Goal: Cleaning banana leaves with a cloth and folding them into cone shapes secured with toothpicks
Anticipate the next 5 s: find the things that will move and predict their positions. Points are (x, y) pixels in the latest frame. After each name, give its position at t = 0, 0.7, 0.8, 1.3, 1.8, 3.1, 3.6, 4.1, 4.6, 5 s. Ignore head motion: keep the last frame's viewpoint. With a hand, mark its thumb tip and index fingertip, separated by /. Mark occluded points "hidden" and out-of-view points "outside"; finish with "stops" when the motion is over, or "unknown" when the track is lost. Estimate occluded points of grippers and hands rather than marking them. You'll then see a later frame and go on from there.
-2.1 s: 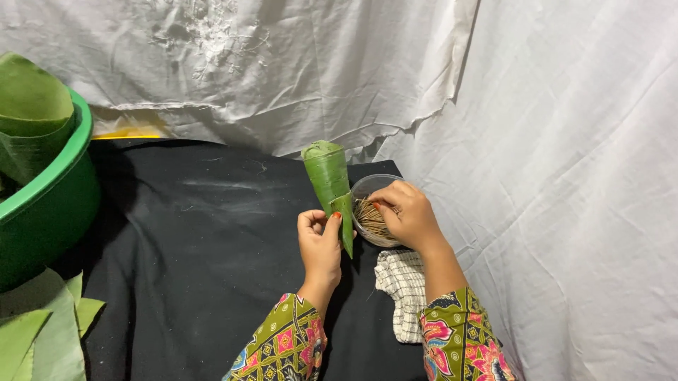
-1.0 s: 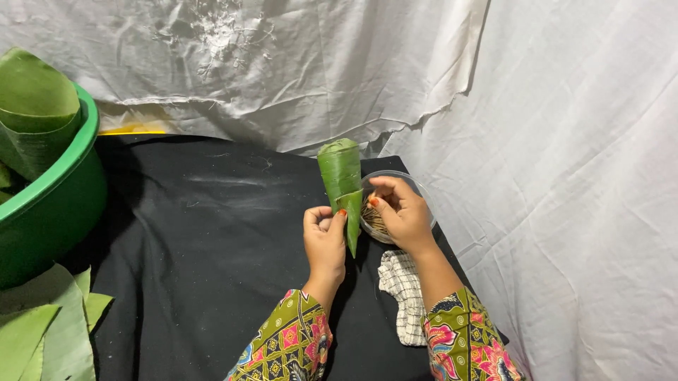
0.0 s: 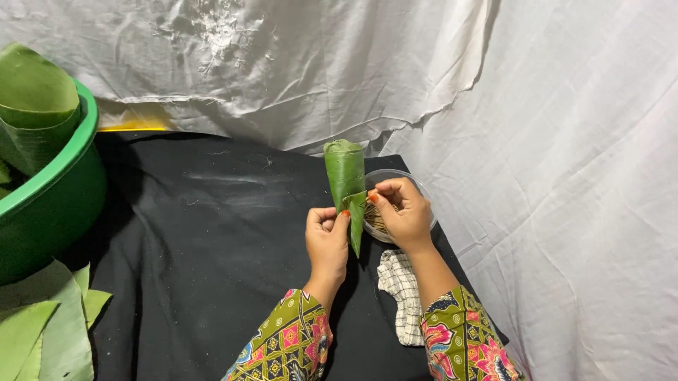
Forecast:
wooden toothpick: (364, 195) (364, 199) (364, 198) (361, 198) (362, 196) (355, 195) (358, 195) (360, 196) (356, 200) (349, 201)
left hand: (347, 213)/(339, 212) (345, 214)/(337, 212) (344, 215)/(334, 214) (343, 214)/(339, 214) (341, 214)/(340, 213) (348, 218)/(323, 205) (337, 206)/(332, 197) (339, 207)/(333, 196) (341, 208)/(338, 199) (342, 207)/(340, 198)
right hand: (374, 195)/(378, 188) (371, 196)/(376, 190) (373, 195)/(379, 189) (370, 197)/(376, 193) (368, 195)/(370, 195) (358, 197)/(359, 197) (370, 189)/(378, 184) (376, 190)/(385, 186) (372, 192)/(381, 188) (361, 197)/(371, 194)

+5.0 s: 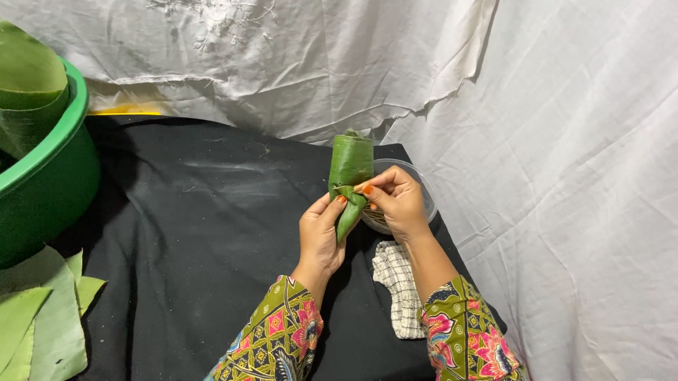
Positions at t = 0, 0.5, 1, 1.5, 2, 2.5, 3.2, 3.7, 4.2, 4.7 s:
banana leaf cone: (351, 179) (359, 176) (371, 175) (383, 179) (386, 184) (378, 176) (306, 173) (91, 153) outside outside
wooden toothpick: (351, 190) (356, 187) (361, 200) (365, 211) (371, 215) hidden hidden hidden hidden hidden
left hand: (344, 196)/(341, 187) (349, 197)/(346, 188) (336, 186)/(379, 205) (344, 190)/(378, 211) (344, 189)/(374, 217) (340, 193)/(372, 209) (265, 185)/(306, 207) (64, 161)/(153, 194) outside outside
right hand: (363, 187)/(373, 184) (377, 176)/(390, 150) (372, 186)/(397, 143) (387, 193)/(407, 151) (399, 180)/(405, 180) (437, 188)/(440, 130) (392, 168)/(365, 109) (186, 119)/(157, 61) outside outside

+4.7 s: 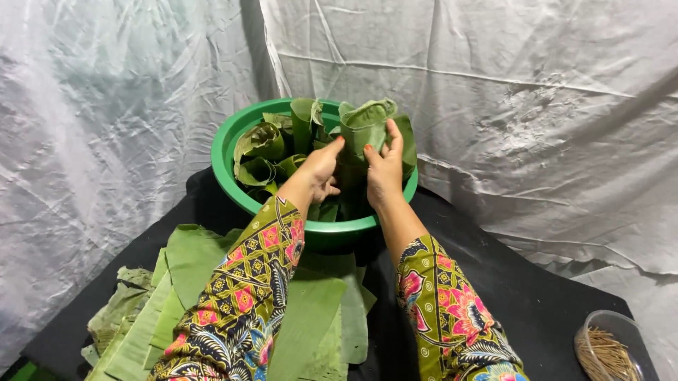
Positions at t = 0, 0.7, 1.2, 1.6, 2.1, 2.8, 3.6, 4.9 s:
banana leaf cone: (362, 140) (358, 140) (349, 143) stops
tapered light green banana leaf: (295, 307) (295, 307) (295, 307) (295, 307) (295, 307) (249, 310) (252, 306) (269, 312)
left hand: (344, 135)/(332, 147) (337, 131)/(325, 144) (298, 119)/(299, 125) (226, 157)/(238, 159) (187, 236)/(183, 233) (189, 257)/(182, 256) (184, 257)/(184, 259) (188, 259)/(189, 255)
right hand: (367, 145)/(394, 119) (360, 151)/(365, 125) (387, 147)/(396, 127) (380, 199)/(386, 179) (311, 312)/(311, 286) outside/(268, 344) (300, 355)/(304, 359) (330, 346)/(332, 299)

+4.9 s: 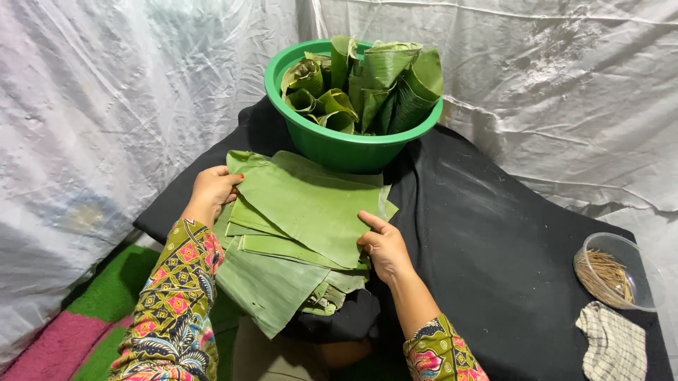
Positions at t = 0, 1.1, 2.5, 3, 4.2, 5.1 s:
tapered light green banana leaf: (316, 208) (343, 200) (559, 271) (559, 265) (572, 258) (572, 258)
white checkered cloth: (612, 343) (612, 343) (612, 343) (612, 343) outside (532, 245)
left hand: (241, 179)/(240, 176) (249, 169)/(251, 166) (426, 236)/(426, 235) (422, 229)/(420, 223) (425, 229)/(432, 222) (419, 237)/(431, 226)
right hand: (362, 245)/(363, 212) (390, 233)/(400, 206) (559, 308)/(561, 278) (560, 305)/(557, 277) (596, 341)/(612, 324) (450, 265)/(458, 242)

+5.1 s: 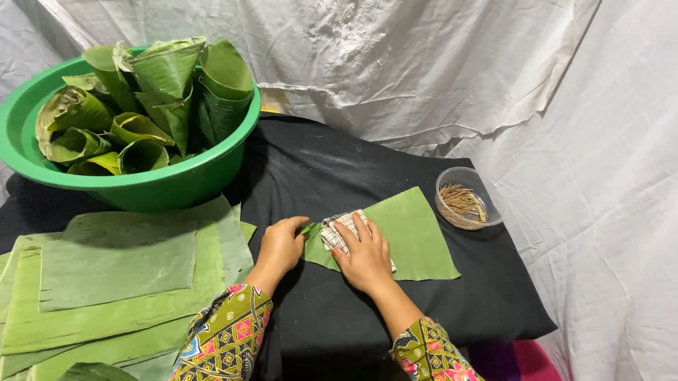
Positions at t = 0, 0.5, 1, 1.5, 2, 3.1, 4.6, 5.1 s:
white checkered cloth: (353, 238) (355, 236) (395, 217) (414, 211) (343, 231) (411, 232) (350, 233) (385, 217)
left hand: (299, 237)/(307, 221) (318, 251)/(311, 229) stops
right hand: (336, 252)/(336, 226) (337, 248)/(334, 224) (380, 223)/(381, 202) (403, 215)/(401, 198) (331, 242)/(327, 220) (403, 236)/(401, 221) (340, 245)/(335, 222) (379, 224)/(375, 204)

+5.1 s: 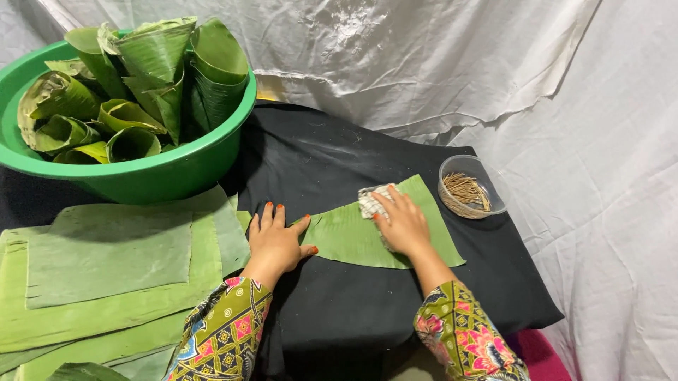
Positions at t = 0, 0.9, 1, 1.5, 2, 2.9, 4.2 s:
white checkered cloth: (385, 210) (353, 221) (358, 221) (413, 213) (383, 217) (422, 221) (377, 238)
right hand: (379, 216)/(374, 196) (343, 233)/(337, 213) (347, 233)/(343, 212) (404, 221)/(403, 201) (374, 225)/(371, 203) (414, 228)/(415, 208) (435, 250)/(436, 230)

